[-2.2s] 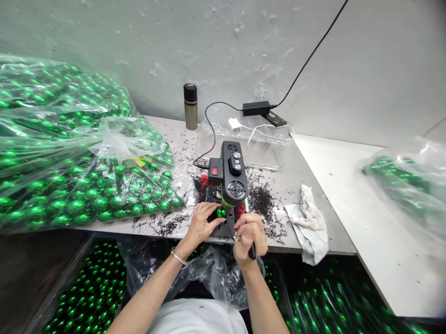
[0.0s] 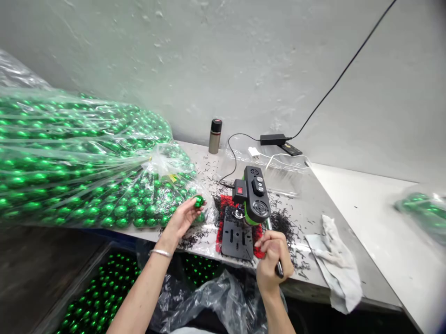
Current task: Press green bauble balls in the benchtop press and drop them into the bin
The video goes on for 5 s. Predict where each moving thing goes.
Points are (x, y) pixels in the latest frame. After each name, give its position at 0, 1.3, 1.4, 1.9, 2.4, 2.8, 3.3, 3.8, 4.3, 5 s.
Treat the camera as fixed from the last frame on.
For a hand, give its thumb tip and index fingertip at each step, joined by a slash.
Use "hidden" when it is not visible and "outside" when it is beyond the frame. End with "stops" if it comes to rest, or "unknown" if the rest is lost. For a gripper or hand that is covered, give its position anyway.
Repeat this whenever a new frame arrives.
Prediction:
press lever with black grip: (277, 265) (281, 264) (280, 264) (280, 265) (280, 266) (270, 270) (266, 269) (283, 267) (275, 266) (274, 266)
green bauble ball: (199, 201) (235, 232) (234, 230) (234, 232) (238, 232) (239, 233) (240, 233) (233, 250) hidden hidden
left hand: (197, 198)/(201, 198) (238, 236)/(239, 230) (237, 234)/(238, 228) (236, 235)/(237, 227) (241, 235)/(238, 229) (242, 237)/(238, 228) (242, 238)/(239, 228) (233, 256)/(234, 239) (194, 194)/(196, 191) (221, 216)/(221, 211)
right hand: (273, 241)/(263, 254) (273, 239)/(264, 252) (273, 239)/(264, 252) (273, 239)/(264, 253) (272, 241)/(264, 253) (266, 251)/(256, 255) (263, 254)/(251, 255) (273, 241)/(265, 255) (271, 242)/(261, 255) (269, 244)/(258, 254)

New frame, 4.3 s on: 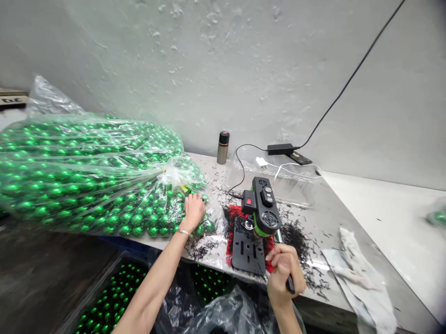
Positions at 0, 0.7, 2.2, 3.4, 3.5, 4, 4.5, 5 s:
press lever with black grip: (289, 281) (287, 280) (301, 273) (278, 284) (272, 279) (291, 283) (287, 282) (286, 282)
green bauble ball: hidden (230, 228) (246, 240) (249, 246) (249, 245) (231, 270) hidden hidden
left hand: (204, 204)/(205, 201) (230, 227)/(231, 222) (248, 245)/(248, 234) (252, 251)/(251, 241) (252, 251)/(250, 241) (235, 279)/(236, 257) (209, 213)/(209, 214) (215, 210)/(215, 205)
right hand: (282, 255)/(273, 268) (281, 256)/(270, 267) (288, 244)/(280, 259) (274, 266)/(264, 268) (270, 265)/(262, 268) (284, 257)/(274, 269) stops

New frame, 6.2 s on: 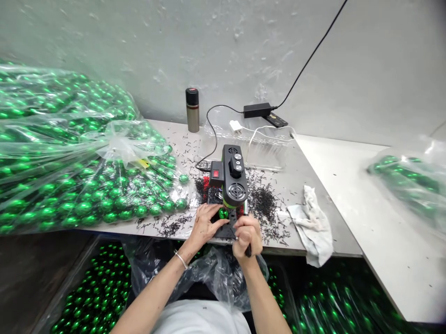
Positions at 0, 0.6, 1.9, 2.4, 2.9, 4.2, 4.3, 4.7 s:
press lever with black grip: (248, 249) (246, 246) (254, 246) (254, 246) (256, 247) (247, 248) (258, 243) (257, 242)
green bauble ball: hidden hidden (178, 179) (197, 206) (220, 212) (225, 212) (223, 212) (196, 265)
left hand: (226, 218)/(224, 208) (226, 216)/(224, 208) (189, 179)/(184, 175) (195, 202)/(198, 196) (222, 216)/(222, 206) (227, 215)/(224, 206) (225, 216)/(224, 207) (192, 221)/(193, 208)
right hand: (246, 231)/(235, 236) (244, 230)/(234, 237) (250, 223)/(238, 236) (251, 224)/(239, 236) (249, 223)/(239, 235) (244, 229)/(236, 237) (251, 222)/(242, 233) (254, 220)/(241, 229)

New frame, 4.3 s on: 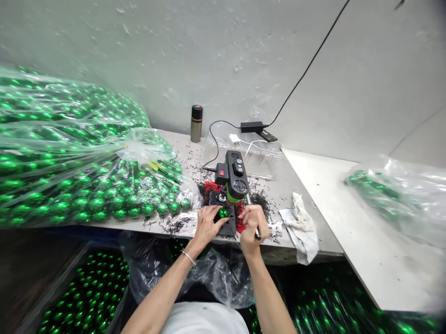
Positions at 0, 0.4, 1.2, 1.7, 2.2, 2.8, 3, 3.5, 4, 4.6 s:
press lever with black grip: (256, 232) (256, 230) (254, 233) (254, 233) (253, 234) (262, 227) (260, 228) (258, 232) (247, 239) (260, 232)
green bauble ball: (223, 213) (199, 260) hidden hidden hidden hidden hidden hidden hidden hidden
green bauble ball: hidden hidden (182, 188) (194, 198) (198, 204) (221, 212) (221, 212) (223, 214) (224, 214) (220, 219)
left hand: (225, 217)/(224, 209) (196, 219)/(197, 208) (185, 202)/(185, 200) (198, 199)/(198, 193) (199, 203)/(198, 200) (221, 217)/(220, 206) (222, 217)/(221, 207) (223, 218)/(223, 208) (224, 219)/(223, 209) (221, 227)/(221, 215)
right hand: (251, 215)/(243, 225) (253, 212)/(242, 221) (251, 215)/(241, 226) (250, 216)/(241, 226) (250, 216)/(241, 227) (255, 205)/(246, 218) (253, 209)/(244, 220) (250, 213)/(243, 223) (246, 226)/(236, 229) (254, 213)/(246, 227)

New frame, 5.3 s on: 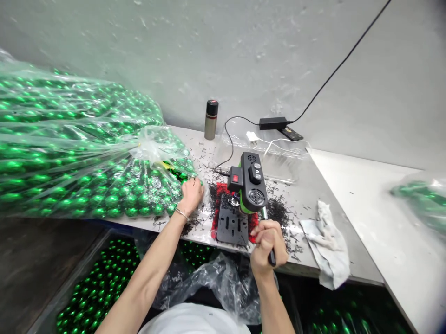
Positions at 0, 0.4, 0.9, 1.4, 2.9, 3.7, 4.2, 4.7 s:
green bauble ball: hidden (218, 209) (232, 217) (235, 219) hidden hidden hidden hidden
green bauble ball: hidden hidden hidden hidden hidden (221, 217) (232, 218) (234, 219)
left hand: (201, 186)/(201, 185) (220, 209)/(218, 203) (233, 222)/(232, 212) (237, 224)/(236, 214) (194, 185)/(195, 183) (226, 218)/(224, 211) (236, 223)/(235, 214) unknown
right hand: (266, 231)/(256, 245) (266, 232)/(255, 245) (263, 233)/(254, 244) (260, 238)/(250, 244) (266, 232)/(255, 245) (267, 229)/(257, 243) (265, 230)/(256, 243) (264, 232)/(255, 244)

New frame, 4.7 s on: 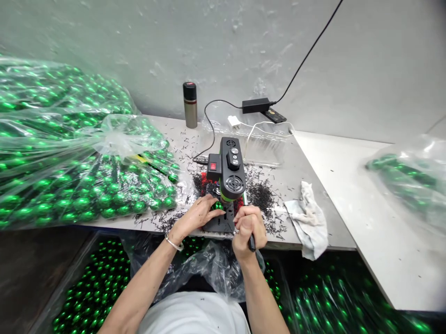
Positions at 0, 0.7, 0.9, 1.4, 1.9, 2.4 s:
press lever with black grip: (251, 241) (244, 242) (244, 242) (243, 242) (260, 232) (261, 222)
green bauble ball: (220, 207) (222, 208) (222, 208) (221, 208) (190, 196) (194, 196)
right hand: (245, 219)/(237, 231) (242, 226)/(232, 231) (242, 227)/(232, 231) (242, 224)/(233, 231) (248, 209)/(241, 216) (239, 218)/(257, 203)

